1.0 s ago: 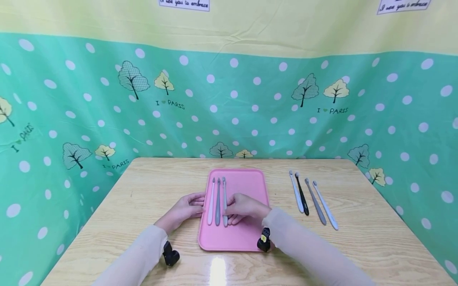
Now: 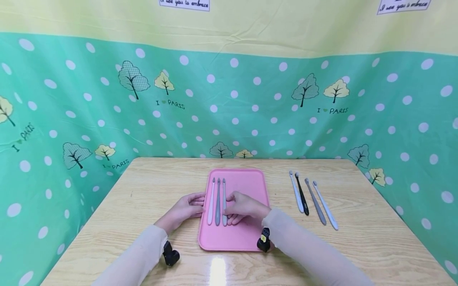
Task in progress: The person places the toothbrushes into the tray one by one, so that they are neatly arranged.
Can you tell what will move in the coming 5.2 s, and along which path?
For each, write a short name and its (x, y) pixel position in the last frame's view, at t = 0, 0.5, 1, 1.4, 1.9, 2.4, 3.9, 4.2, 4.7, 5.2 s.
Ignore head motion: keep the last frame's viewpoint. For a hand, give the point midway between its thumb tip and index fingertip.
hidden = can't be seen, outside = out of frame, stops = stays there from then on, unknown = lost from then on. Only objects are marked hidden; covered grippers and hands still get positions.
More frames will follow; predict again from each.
right hand: (221, 209) (222, 208) (226, 205) (235, 204) (251, 203) (268, 197) (297, 196) stops

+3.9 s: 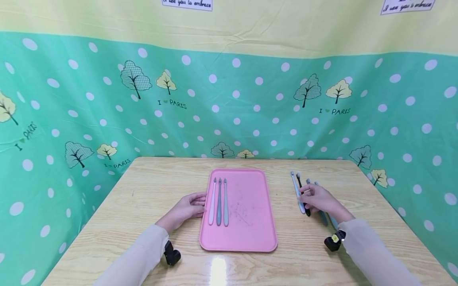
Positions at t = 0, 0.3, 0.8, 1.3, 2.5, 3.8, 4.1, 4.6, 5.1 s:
light blue toothbrush: (297, 192) (297, 193) (298, 193) (296, 193) (294, 192) (278, 191) (270, 191) (258, 193) (244, 200)
right hand: (298, 196) (298, 196) (297, 197) (297, 198) (294, 199) (278, 197) (271, 197) (257, 202) (243, 209)

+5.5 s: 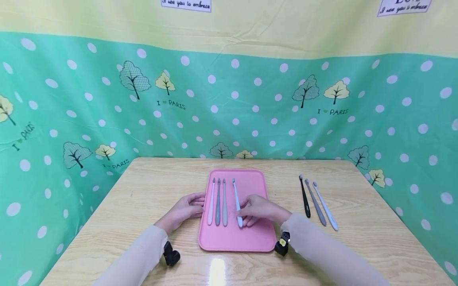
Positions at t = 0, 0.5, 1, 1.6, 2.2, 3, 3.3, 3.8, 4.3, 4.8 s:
right hand: (235, 213) (230, 214) (229, 213) (228, 209) (228, 208) (232, 206) (236, 204) (249, 200) (264, 200) (281, 196)

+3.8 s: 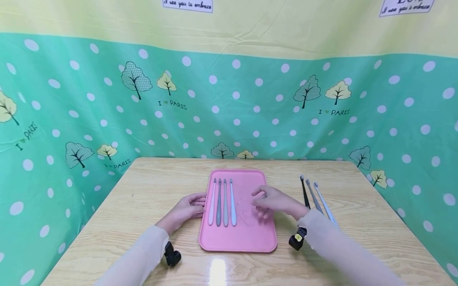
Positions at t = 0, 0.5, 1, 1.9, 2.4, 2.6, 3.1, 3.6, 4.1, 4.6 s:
right hand: (250, 200) (265, 201) (282, 197) (305, 199) (307, 203) (306, 203) (305, 203) (302, 204) stops

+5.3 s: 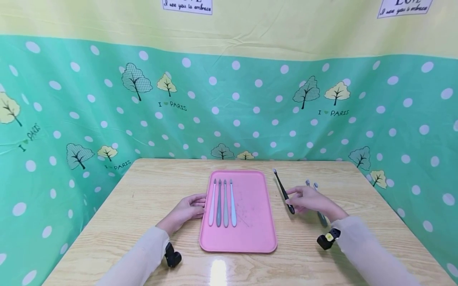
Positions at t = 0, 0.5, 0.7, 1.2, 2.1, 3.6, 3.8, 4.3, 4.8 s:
black toothbrush: (284, 193) (269, 195) (263, 196) (252, 201) (243, 204) stops
right hand: (285, 199) (270, 200) (265, 202) (252, 207) (241, 209) (239, 209) (240, 209) (249, 207) (261, 207)

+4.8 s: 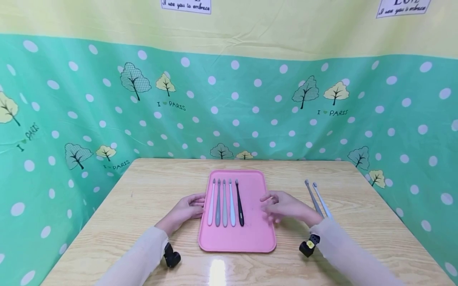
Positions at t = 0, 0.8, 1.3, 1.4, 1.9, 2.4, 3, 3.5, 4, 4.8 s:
right hand: (260, 207) (284, 206) (299, 206) (301, 206) (310, 206) (319, 206) (317, 209) (315, 210) (313, 209) (309, 208)

